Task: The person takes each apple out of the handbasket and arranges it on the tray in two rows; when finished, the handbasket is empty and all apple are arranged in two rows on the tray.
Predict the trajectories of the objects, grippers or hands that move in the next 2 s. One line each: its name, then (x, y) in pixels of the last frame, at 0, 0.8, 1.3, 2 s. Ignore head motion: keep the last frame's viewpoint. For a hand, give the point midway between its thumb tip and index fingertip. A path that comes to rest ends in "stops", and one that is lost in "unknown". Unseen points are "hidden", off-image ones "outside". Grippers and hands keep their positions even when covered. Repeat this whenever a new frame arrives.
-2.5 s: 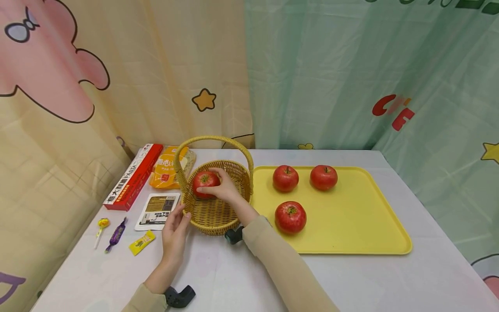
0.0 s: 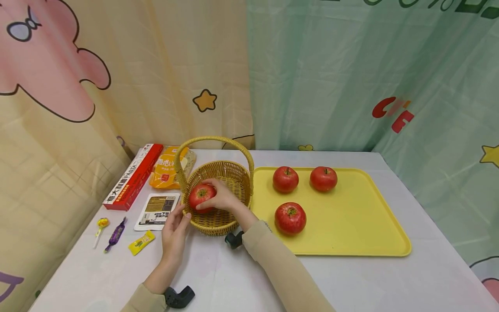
red apple: (202, 197) (201, 204) (216, 205) (330, 199)
right hand: (196, 195) (195, 202) (209, 203) (329, 196)

